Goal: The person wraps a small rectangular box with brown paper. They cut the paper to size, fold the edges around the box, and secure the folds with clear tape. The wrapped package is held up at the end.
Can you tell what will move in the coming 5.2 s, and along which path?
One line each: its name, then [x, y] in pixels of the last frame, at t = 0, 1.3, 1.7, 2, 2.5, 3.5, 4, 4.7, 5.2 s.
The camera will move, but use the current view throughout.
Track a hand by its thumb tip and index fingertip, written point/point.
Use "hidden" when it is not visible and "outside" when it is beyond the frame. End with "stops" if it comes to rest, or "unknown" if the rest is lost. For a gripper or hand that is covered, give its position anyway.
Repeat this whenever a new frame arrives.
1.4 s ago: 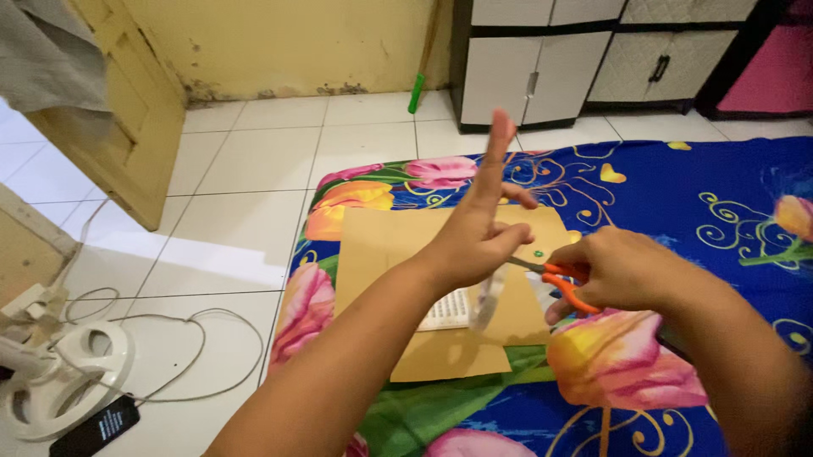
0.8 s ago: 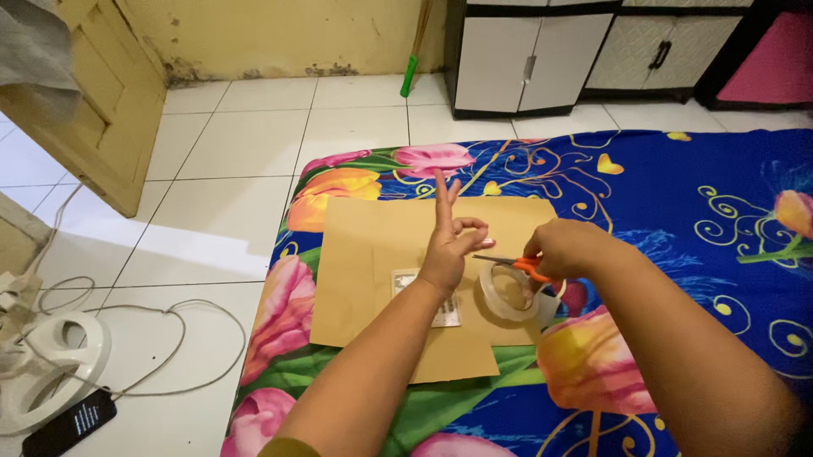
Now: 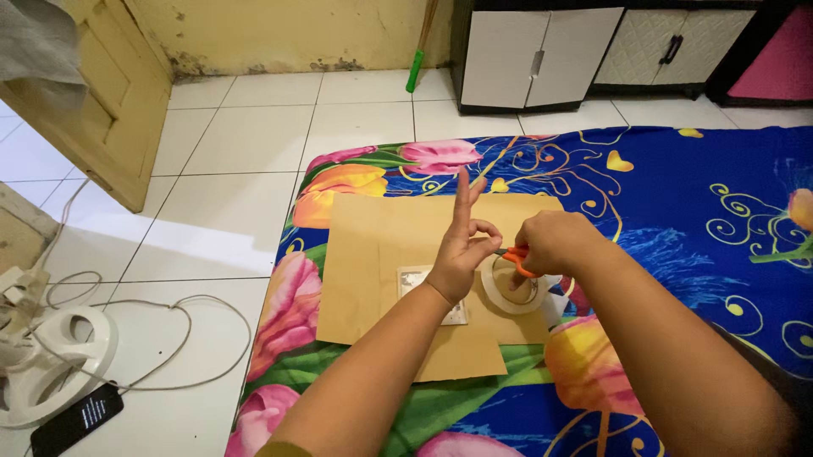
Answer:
orange-handled scissors: [511, 256] [511, 285] [532, 295] [585, 301] [569, 308] [577, 317] stops
roll of clear tape: [512, 284] [512, 284] [540, 291] [549, 299] stops
small clear rectangular box: [431, 296] [431, 296] [431, 296] [431, 296] [431, 296] [431, 296] [431, 296] [480, 233] [448, 240]
brown wrapping paper piece with printed side: [442, 292] [442, 292] [442, 292] [442, 292] [442, 292] [442, 292] [442, 292] [467, 203] [440, 218]
strip of clear tape: [495, 244] hidden [416, 253] hidden hidden hidden hidden hidden hidden
left hand: [495, 241]/[459, 168] [364, 186]/[346, 153] [321, 216]/[304, 181] [322, 228]/[311, 194] [335, 238]/[314, 184] [391, 300]/[371, 240] [401, 311]/[368, 241] [358, 189]/[376, 188] [421, 237]/[404, 201]
right hand: [519, 289]/[533, 260] [515, 304]/[518, 284] [543, 307]/[544, 291] [591, 314]/[604, 298] [576, 330]/[589, 313] [491, 390]/[469, 323] [437, 304]/[489, 263] [495, 240]/[504, 184] [466, 238]/[475, 200]

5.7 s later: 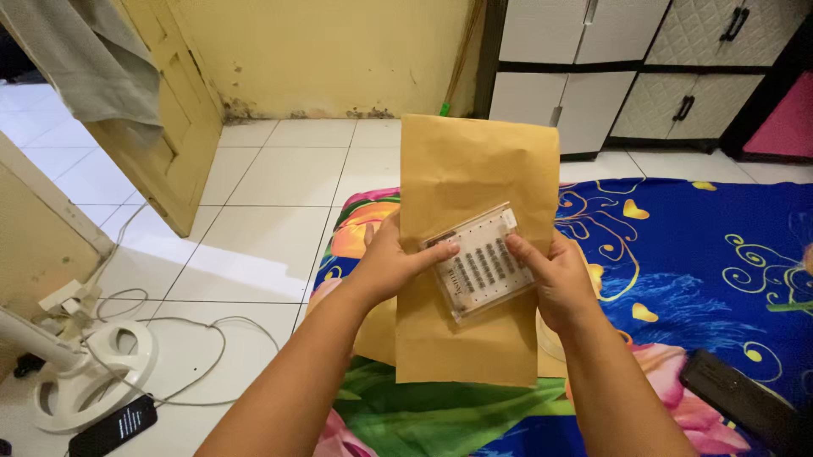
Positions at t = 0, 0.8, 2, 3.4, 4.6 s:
small clear rectangular box: [481, 261] [475, 256] [460, 288] [493, 247] [500, 323]
brown wrapping paper piece with printed side: [474, 250] [466, 239] [450, 312] [486, 268] [507, 333]
left hand: [453, 253]/[438, 211] [442, 257]/[436, 221] [436, 246]/[432, 195] [447, 225]/[445, 218] [450, 295]/[446, 289]
right hand: [511, 243]/[505, 232] [501, 234]/[504, 198] [524, 277]/[519, 252] [516, 219]/[526, 176] [510, 293]/[489, 242]

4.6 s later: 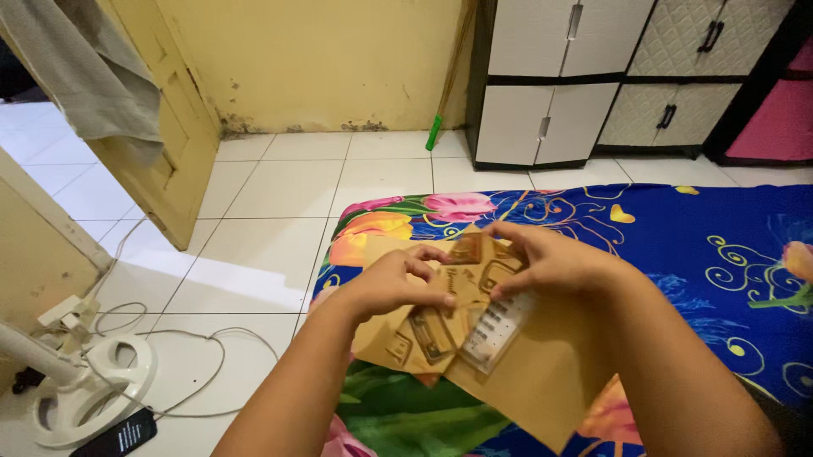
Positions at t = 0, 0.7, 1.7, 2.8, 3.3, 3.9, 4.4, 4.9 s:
small clear rectangular box: [489, 324] [476, 253] hidden [385, 231] [407, 227] [443, 202] [465, 216] [472, 215]
brown wrapping paper piece with printed side: [495, 333] [494, 238] [511, 260] [395, 205] [440, 180] [453, 187] [474, 200] [481, 201]
strip of clear tape: hidden hidden hidden [466, 301] [477, 307] [527, 213] [490, 222] [476, 207]
left hand: [441, 299]/[438, 293] [440, 262]/[438, 257] [461, 282]/[462, 271] [369, 254]/[392, 230] [381, 249]/[400, 227] [409, 224]/[415, 228] [432, 225]/[435, 227] [435, 224]/[438, 222]
right hand: [499, 296]/[478, 248] [493, 269]/[497, 238] [568, 200]/[567, 181] [474, 289]/[468, 295] [488, 288]/[483, 295] [543, 206]/[546, 202] [499, 225]/[496, 221] [483, 206]/[483, 208]

